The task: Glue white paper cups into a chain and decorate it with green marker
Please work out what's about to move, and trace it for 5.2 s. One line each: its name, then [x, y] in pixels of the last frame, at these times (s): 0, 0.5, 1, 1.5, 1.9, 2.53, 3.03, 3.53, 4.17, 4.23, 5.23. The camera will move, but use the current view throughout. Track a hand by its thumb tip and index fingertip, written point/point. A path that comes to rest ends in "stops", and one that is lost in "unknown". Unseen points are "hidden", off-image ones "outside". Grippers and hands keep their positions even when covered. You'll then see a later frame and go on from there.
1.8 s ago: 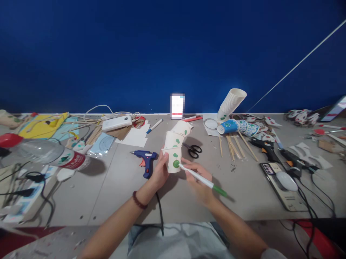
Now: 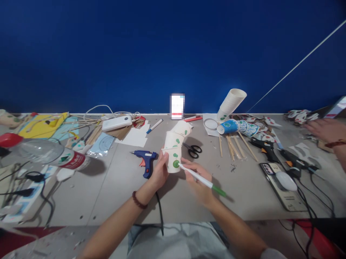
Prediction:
white marker with green cap: [202, 179] [202, 179] [202, 179] [203, 180] [202, 179] [204, 179] [201, 179] [201, 177] [205, 175] [205, 175] [246, 173]
left hand: [168, 151]/[169, 144] [167, 151]/[168, 144] [168, 151]/[169, 144] [167, 152]/[169, 144] [167, 151]/[170, 145] [168, 150]/[172, 146] [170, 152]/[169, 143] [171, 153]/[169, 143] [176, 160]/[169, 144] [178, 162]/[169, 144] [184, 168]/[168, 144]
right hand: [186, 171]/[183, 168] [185, 172]/[182, 169] [186, 170]/[183, 168] [186, 170]/[184, 169] [186, 171]/[183, 168] [188, 170]/[186, 166] [186, 171]/[182, 165] [186, 169]/[183, 165] [190, 166]/[191, 159] [189, 166]/[191, 157] [229, 153]/[240, 152]

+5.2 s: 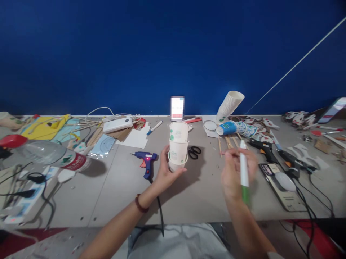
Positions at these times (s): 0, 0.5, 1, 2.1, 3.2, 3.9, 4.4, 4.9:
chain of white paper cups: [178, 146] [166, 143] [165, 145] [185, 149] [169, 145] [170, 146] [173, 148] [162, 141]
white marker with green cap: [244, 173] [313, 179] [300, 168] [213, 175] [250, 161] [213, 153] [214, 156] [232, 155]
left hand: [184, 168]/[169, 145] [174, 156]/[158, 143] [162, 150]/[164, 146] [183, 173]/[174, 148] [164, 151]/[169, 147] [165, 152]/[170, 147] [163, 155]/[181, 151] [155, 149]/[174, 147]
right hand: [228, 153]/[238, 152] [297, 157]/[315, 164] [281, 148]/[295, 151] [194, 159]/[199, 152] [236, 146]/[235, 147] [214, 147]/[200, 145] [212, 152]/[196, 146] [233, 151]/[215, 143]

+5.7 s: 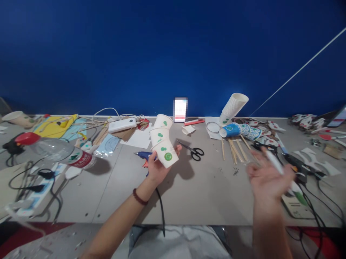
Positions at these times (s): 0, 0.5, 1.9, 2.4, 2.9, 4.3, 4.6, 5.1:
chain of white paper cups: [162, 140] [166, 142] [170, 145] [173, 146] stops
white marker with green cap: [281, 170] [216, 164] [260, 167] [213, 177] [200, 177] stops
left hand: [156, 149]/[171, 142] [156, 149]/[176, 144] [163, 153]/[172, 146] [168, 152]/[176, 152] [167, 152]/[173, 151] [170, 153]/[174, 151] stops
right hand: [284, 160]/[262, 150] [211, 152]/[201, 143] [247, 152]/[237, 146] [196, 163]/[196, 161] [186, 168]/[185, 166] [183, 170]/[182, 168] stops

